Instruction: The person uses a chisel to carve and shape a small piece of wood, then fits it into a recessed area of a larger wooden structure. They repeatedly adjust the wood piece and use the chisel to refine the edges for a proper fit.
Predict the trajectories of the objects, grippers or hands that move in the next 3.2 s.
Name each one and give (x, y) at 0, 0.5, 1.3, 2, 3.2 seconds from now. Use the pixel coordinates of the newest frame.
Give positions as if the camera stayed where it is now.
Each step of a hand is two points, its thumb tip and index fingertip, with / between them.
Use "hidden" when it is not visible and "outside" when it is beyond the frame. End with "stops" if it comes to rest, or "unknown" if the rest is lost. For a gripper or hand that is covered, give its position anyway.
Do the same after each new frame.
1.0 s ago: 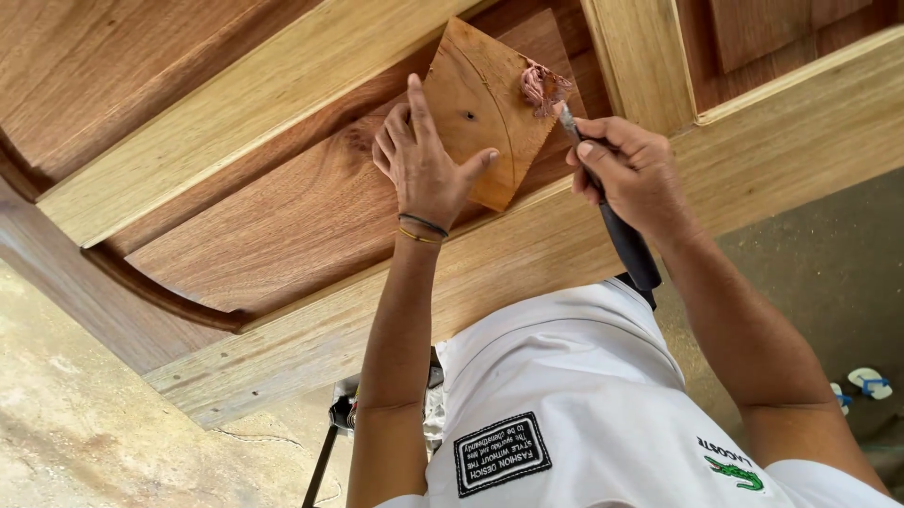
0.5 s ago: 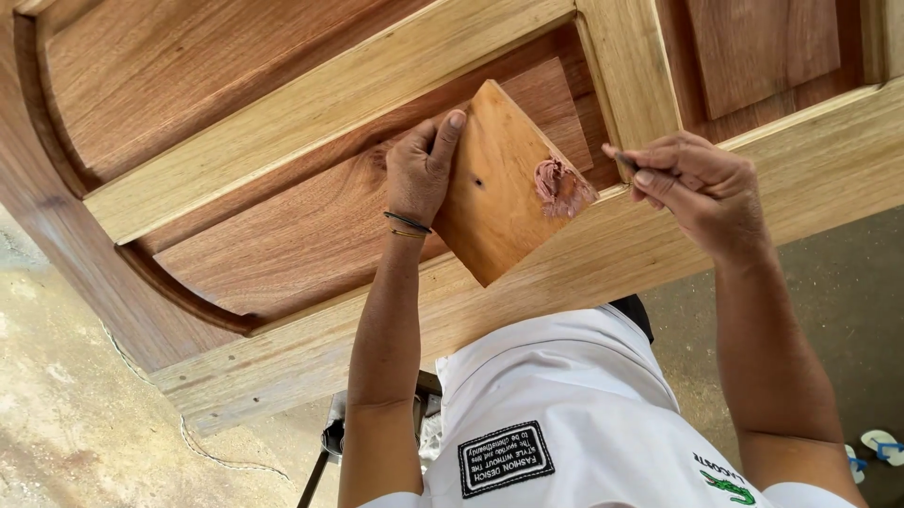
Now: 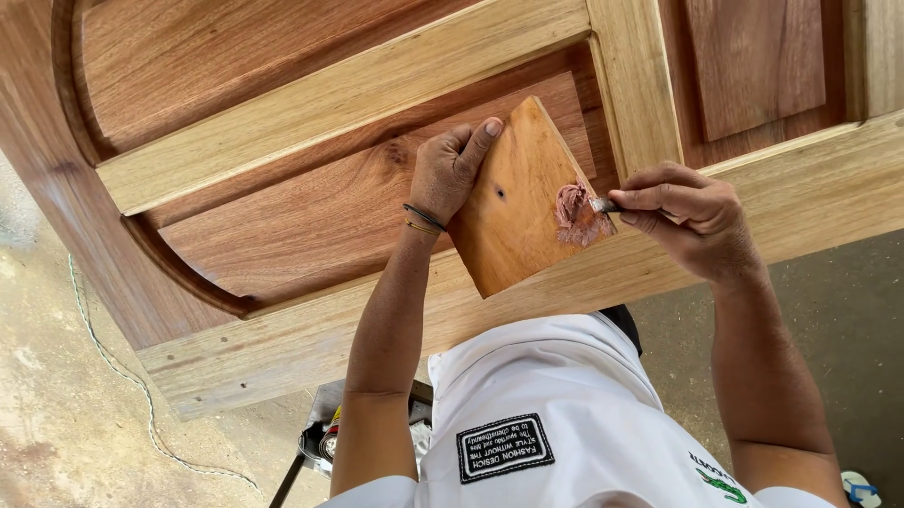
small wooden board with pink putty: (525, 198) (534, 213) (532, 200) (532, 211) (525, 171)
black-handled chisel: (633, 206) (689, 203) (656, 220) (735, 196) (739, 257)
left hand: (496, 125)/(464, 163) (509, 137)/(475, 170) (509, 121)/(493, 154) (521, 134)/(475, 160) (513, 117)/(464, 134)
right hand: (619, 217)/(615, 199) (638, 232)/(626, 221) (659, 226)/(648, 212) (645, 229)/(635, 230) (641, 217)/(636, 182)

